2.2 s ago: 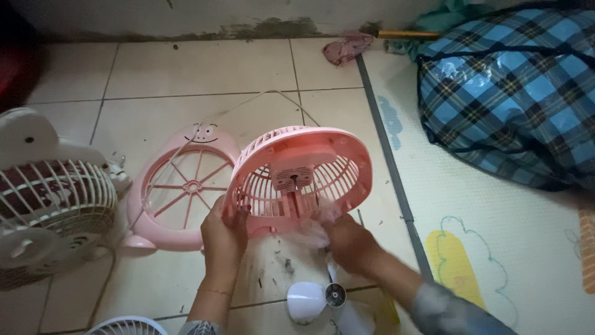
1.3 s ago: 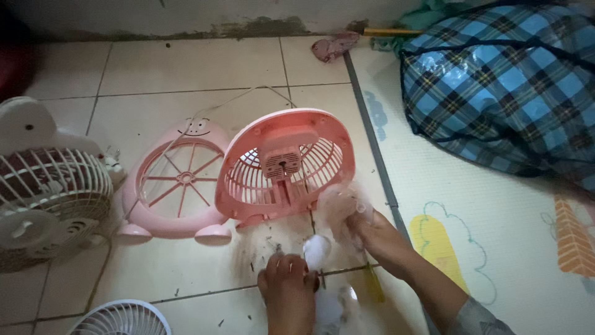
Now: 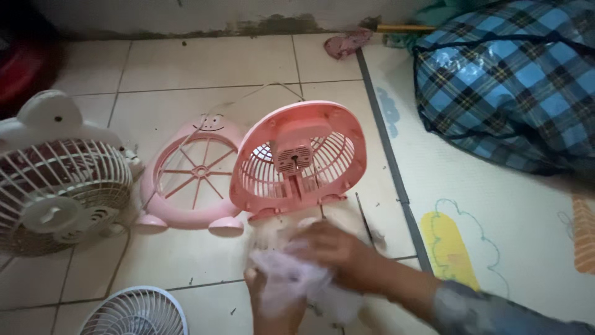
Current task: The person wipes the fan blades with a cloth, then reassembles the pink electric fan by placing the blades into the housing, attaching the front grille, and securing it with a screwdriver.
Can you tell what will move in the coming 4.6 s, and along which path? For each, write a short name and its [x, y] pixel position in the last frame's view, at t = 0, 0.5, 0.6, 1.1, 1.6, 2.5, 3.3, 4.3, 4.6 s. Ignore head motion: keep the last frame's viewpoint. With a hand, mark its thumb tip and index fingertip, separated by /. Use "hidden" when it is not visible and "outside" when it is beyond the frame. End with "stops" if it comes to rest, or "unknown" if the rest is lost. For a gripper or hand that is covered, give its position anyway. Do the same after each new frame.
white three-blade fan propeller: [290, 272] [302, 263] [303, 265] [309, 272] [290, 258] [272, 240] [294, 255] [269, 236] [262, 241]
pale pink wiping cloth: [302, 279] [343, 204] [300, 241] [307, 234] [348, 195] [301, 221] [325, 208] [335, 228] [300, 246]
left hand: [316, 270]/[308, 269] [298, 261]/[292, 260] [298, 258]/[294, 252] [296, 265]/[295, 256] [282, 253]/[274, 245] [269, 238]/[267, 229] [281, 245]/[287, 243] [255, 226]/[281, 225] [256, 228]/[276, 221]
right hand: [329, 221]/[318, 204] [337, 229]/[328, 215] [323, 251]/[309, 227] [321, 242]/[300, 231] [344, 215]/[337, 196] [336, 253]/[313, 239] [324, 217]/[316, 214] [328, 238]/[315, 223] [320, 283]/[299, 254]

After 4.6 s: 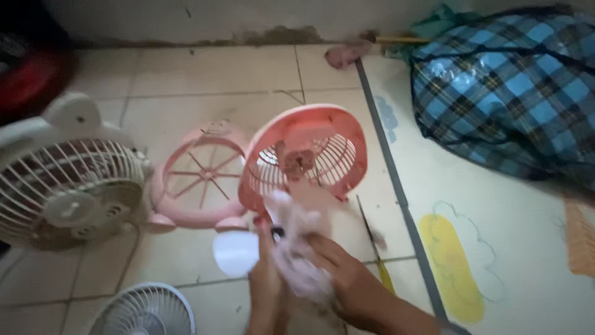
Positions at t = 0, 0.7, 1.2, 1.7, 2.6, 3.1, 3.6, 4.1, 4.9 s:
white three-blade fan propeller: [265, 242] [273, 239] [282, 239] [274, 236] [287, 250] [283, 261] [291, 258] [287, 255] [291, 257]
pale pink wiping cloth: [302, 247] [326, 245] [334, 235] [314, 258] [362, 198] [305, 225] [335, 222] [352, 212] [342, 226]
left hand: [259, 230]/[279, 223] [263, 228]/[280, 218] [267, 227]/[288, 221] [258, 224]/[286, 212] [290, 248]/[295, 239] [293, 254]/[295, 244] [289, 249]/[295, 243] [290, 252]/[297, 249] [292, 253]/[299, 248]
right hand: [320, 283]/[301, 254] [328, 281]/[321, 246] [352, 260]/[343, 237] [347, 289]/[325, 261] [356, 218]/[344, 199] [317, 245]/[307, 233] [341, 248]/[326, 233] [367, 240]/[347, 221] [337, 237]/[326, 211]

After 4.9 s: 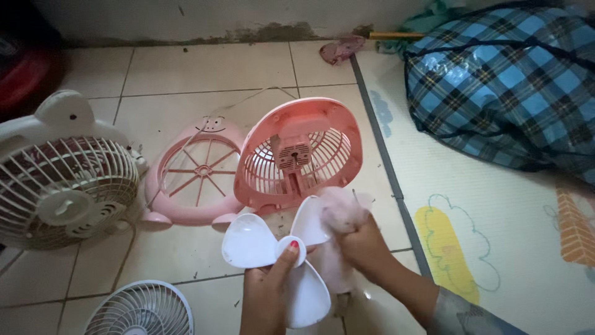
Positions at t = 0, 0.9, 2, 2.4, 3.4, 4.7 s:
white three-blade fan propeller: [290, 252] [292, 259] [314, 289] [352, 320] [312, 298] [273, 236]
pale pink wiping cloth: [340, 221] [324, 223] [324, 210] [292, 278] [332, 193] [307, 273]
left hand: [291, 248]/[298, 244] [298, 255]/[311, 253] [324, 302]/[325, 285] [329, 316]/[332, 296] [323, 306]/[322, 292] [300, 280]/[295, 241]
right hand: [335, 232]/[324, 206] [332, 231]/[314, 212] [326, 217]/[319, 212] [308, 290]/[285, 266] [329, 216]/[317, 214] [310, 287]/[281, 257]

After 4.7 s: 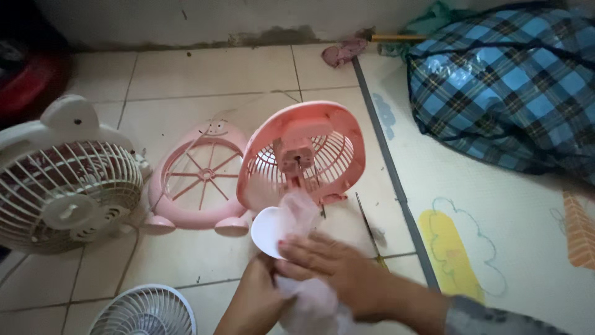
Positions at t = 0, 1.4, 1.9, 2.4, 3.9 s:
white three-blade fan propeller: [274, 240] [272, 238] [260, 232] [257, 232] [323, 251]
pale pink wiping cloth: [309, 279] [315, 240] [308, 252] [296, 242] [350, 229]
left hand: [302, 285]/[297, 246] [260, 238]/[275, 219] [271, 234]/[289, 218] [246, 237]/[272, 214] [306, 250]/[317, 243]
right hand: [312, 293]/[283, 262] [308, 251]/[299, 239] [306, 265]/[296, 249] [303, 283]/[286, 268] [339, 241]/[328, 243]

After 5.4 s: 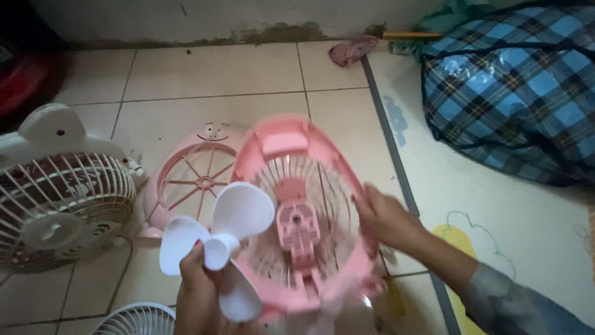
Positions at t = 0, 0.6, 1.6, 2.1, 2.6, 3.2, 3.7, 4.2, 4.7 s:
pink fan housing with motor: [300, 216] [296, 248] stops
white three-blade fan propeller: [220, 250] [221, 267] [244, 267] [251, 261] [275, 255] [291, 256] [294, 242] [289, 248] [287, 251]
left hand: [197, 247]/[221, 237] [200, 264]/[221, 244] [238, 263]/[251, 245] [240, 258]/[258, 254] [268, 251]/[276, 246] [289, 249]/[287, 241] [274, 259]/[276, 243] [279, 256]/[289, 253] [294, 251]/[292, 245]
right hand: [359, 201]/[361, 205] [309, 262]/[301, 241] [310, 243]/[303, 241] [310, 232]/[305, 229] [362, 259]/[362, 254] [303, 264]/[289, 243] [307, 255]/[294, 226] [297, 263]/[284, 243] [304, 256]/[281, 243]

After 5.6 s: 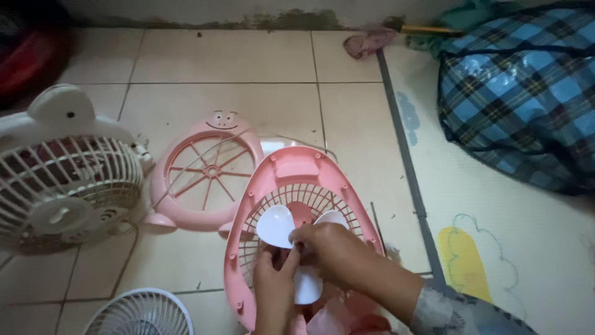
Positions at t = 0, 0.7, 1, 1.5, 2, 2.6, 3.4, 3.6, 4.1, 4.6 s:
pale pink wiping cloth: [332, 318] [332, 318] [332, 318] outside outside hidden hidden hidden hidden hidden
pink front grille with smiley face: [211, 171] [211, 171] [211, 171] [211, 171] [211, 171] [211, 171] [208, 172] [204, 170] [210, 133] [180, 187]
thin white power cord: [267, 135] [267, 135] [267, 135] [267, 135] [267, 135] [267, 135] [267, 135] [267, 135] [240, 94] [228, 69]
left hand: [297, 251]/[288, 241] [297, 248]/[288, 248] [293, 266]/[266, 251] [311, 292]/[304, 269] [302, 280]/[299, 265] [255, 206]/[248, 191] [272, 169]/[252, 169] [273, 166]/[248, 163] [221, 113]/[214, 117] [141, 131]/[147, 159]
right hand: [306, 261]/[292, 242] [300, 250]/[287, 245] [322, 272]/[326, 249] outside/[328, 322] [349, 319]/[339, 309] [283, 184]/[281, 187] [267, 172]/[267, 176] [261, 167]/[267, 173] [242, 103]/[244, 124] [240, 82]/[242, 76]

